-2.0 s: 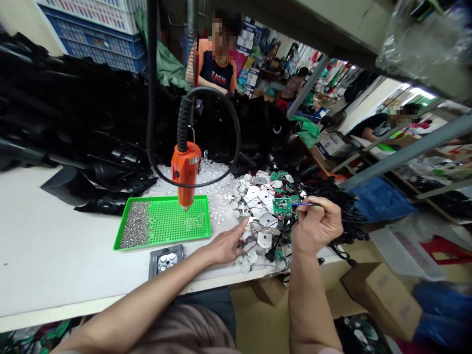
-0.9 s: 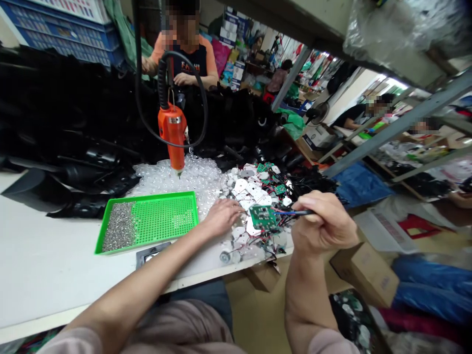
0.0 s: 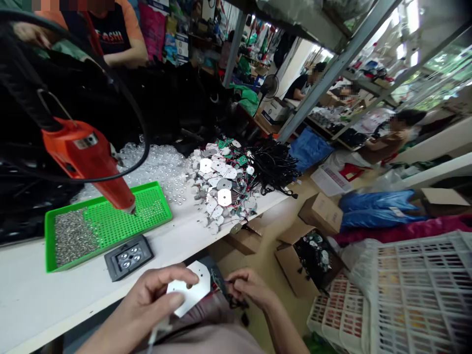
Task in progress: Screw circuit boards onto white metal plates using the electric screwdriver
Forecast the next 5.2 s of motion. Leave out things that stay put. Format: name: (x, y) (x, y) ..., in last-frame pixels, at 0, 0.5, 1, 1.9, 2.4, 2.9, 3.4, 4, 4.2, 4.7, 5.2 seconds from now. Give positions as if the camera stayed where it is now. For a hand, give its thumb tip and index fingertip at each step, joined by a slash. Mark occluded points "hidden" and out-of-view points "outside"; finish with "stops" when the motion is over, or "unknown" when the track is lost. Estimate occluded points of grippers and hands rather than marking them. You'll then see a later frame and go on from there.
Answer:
white octagonal metal plate: (190, 287) hidden hidden (122, 280) (121, 289) (125, 270) (124, 267) (124, 268) (125, 269) (126, 268) (131, 267)
black square plastic housing: (129, 258) (129, 258) (129, 258) (129, 258) (129, 258) (126, 267) (137, 266) stops
right hand: (234, 274)/(228, 277) (232, 226)/(231, 231) (285, 182)/(284, 175) (129, 301)/(134, 268) (121, 308)/(130, 304) (142, 274)/(121, 275) (139, 270)/(120, 271) (138, 272)/(124, 270) (137, 274)/(125, 269) (138, 278)/(127, 269) (142, 266)/(139, 258)

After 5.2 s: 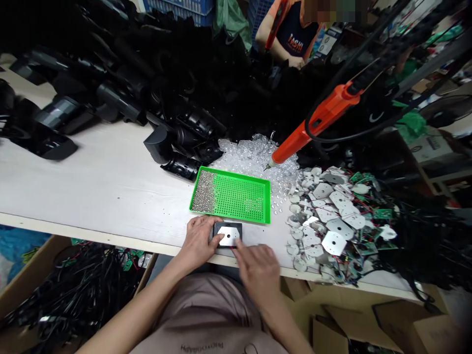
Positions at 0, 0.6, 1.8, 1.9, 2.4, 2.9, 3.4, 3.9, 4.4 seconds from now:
orange electric screwdriver: (317, 122) (317, 122) (317, 122) (317, 122) (317, 122) (319, 156) (339, 196) (299, 195) (339, 195)
small round metal motor: hidden (261, 237) (233, 235) stops
left hand: (219, 233)/(221, 223) (221, 233)/(222, 222) (220, 234)/(223, 220) (219, 233)/(223, 220) (218, 232)/(222, 220) (230, 242)/(232, 221) (228, 241)/(232, 223) (229, 239)/(232, 228) (230, 239)/(232, 229)
right hand: (246, 249)/(244, 238) (256, 242)/(256, 232) (231, 238)/(231, 230) (231, 239)/(232, 228) (229, 241)/(226, 226) (267, 186)/(311, 151) (290, 193)/(289, 177) (274, 198)/(267, 182) (293, 199)/(280, 172)

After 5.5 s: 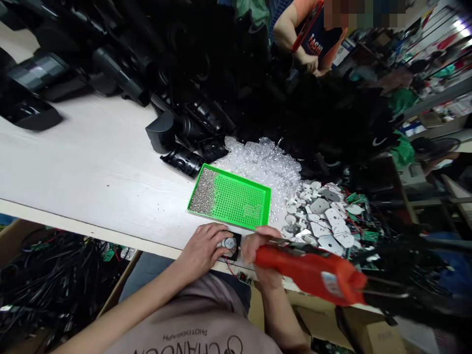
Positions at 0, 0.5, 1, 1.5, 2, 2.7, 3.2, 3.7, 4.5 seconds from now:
orange electric screwdriver: (310, 269) (299, 208) (317, 209) (283, 237) (274, 244) (313, 207) (292, 204) (290, 248) (294, 273)
left hand: (227, 247)/(231, 236) (227, 244)/(224, 223) (227, 246)/(225, 224) stops
right hand: (282, 270)/(264, 232) (276, 212)/(267, 193) (292, 215)/(282, 188) (257, 250)/(246, 211) (245, 253)/(236, 226) (295, 214)/(284, 189) (273, 206)/(269, 188) (277, 276)/(251, 218) (275, 282)/(245, 232)

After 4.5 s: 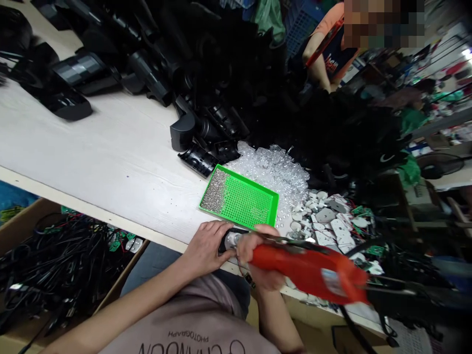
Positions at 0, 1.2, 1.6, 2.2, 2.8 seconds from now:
orange electric screwdriver: (310, 268) (355, 252) (318, 251) (304, 268) (395, 222)
right hand: (292, 275)/(261, 228) (353, 267)/(315, 207) (308, 267)/(284, 217) (275, 270)/(260, 246) (299, 255)/(305, 233)

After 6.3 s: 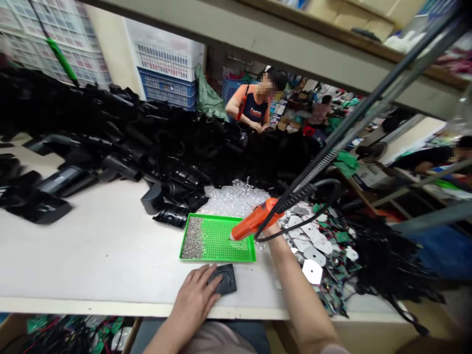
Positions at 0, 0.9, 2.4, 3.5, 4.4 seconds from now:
clear plastic lenses: hidden (226, 309) (223, 277) stops
green circuit board with black cable: hidden hidden hidden (397, 281) (362, 297)
left hand: (216, 290)/(222, 279) (225, 312)/(228, 322) (277, 297)/(288, 289) (312, 258)/(323, 254) (317, 288)/(317, 287)
right hand: (251, 204)/(250, 210) (235, 308)/(229, 303) (390, 272)/(378, 267) outside outside

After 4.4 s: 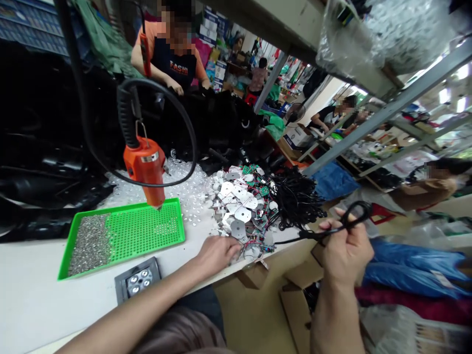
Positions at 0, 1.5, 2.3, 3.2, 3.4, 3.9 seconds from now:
green circuit board with black cable: (264, 246) (266, 261) (252, 253) (227, 269) hidden hidden
left hand: (238, 249)/(241, 247) (241, 256)/(240, 255) (219, 222)/(228, 214) (201, 259)/(204, 265) (195, 261)/(198, 266) (137, 272)/(152, 262)
right hand: (338, 222)/(334, 212) (350, 268)/(355, 265) (316, 223)/(312, 212) (244, 202)/(240, 192) (223, 235)/(216, 215) (158, 294)/(144, 287)

